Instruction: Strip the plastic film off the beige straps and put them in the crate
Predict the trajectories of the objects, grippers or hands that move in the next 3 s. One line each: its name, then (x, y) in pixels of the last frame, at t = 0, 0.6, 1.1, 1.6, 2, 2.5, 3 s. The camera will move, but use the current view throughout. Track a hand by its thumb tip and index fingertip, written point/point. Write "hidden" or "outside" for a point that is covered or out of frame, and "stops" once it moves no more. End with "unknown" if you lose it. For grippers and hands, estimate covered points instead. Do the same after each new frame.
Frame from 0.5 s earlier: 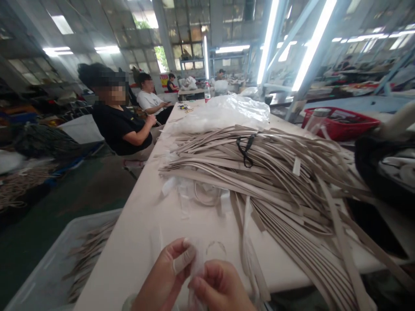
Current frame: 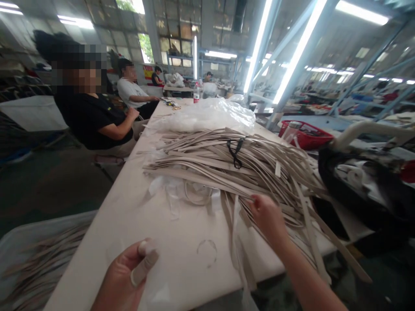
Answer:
clear plastic film sleeve: (156, 275) outside outside outside outside outside outside
beige strap: hidden (234, 189) (198, 198) (186, 210) (206, 260) (189, 281) (218, 262)
left hand: (164, 259)/(154, 255) (184, 268)/(172, 281) (185, 279)/(175, 287) (167, 302)/outside outside outside outside
right hand: (246, 206)/(249, 205) (240, 218)/(241, 216) (179, 275)/(187, 268) (166, 287)/(159, 284) (158, 306)/(144, 295) (189, 255)/(165, 259) (224, 241)/(203, 248)

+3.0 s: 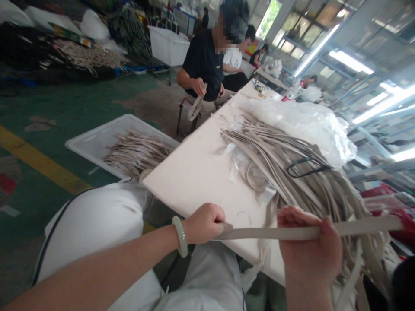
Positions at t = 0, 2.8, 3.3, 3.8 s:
clear plastic film sleeve: (224, 232) (238, 216) (124, 173) hidden
beige strap: (310, 232) (265, 197) (155, 188) hidden
left hand: (232, 229)/(213, 231) (249, 236)/(232, 225) (123, 121)/(132, 138) unknown

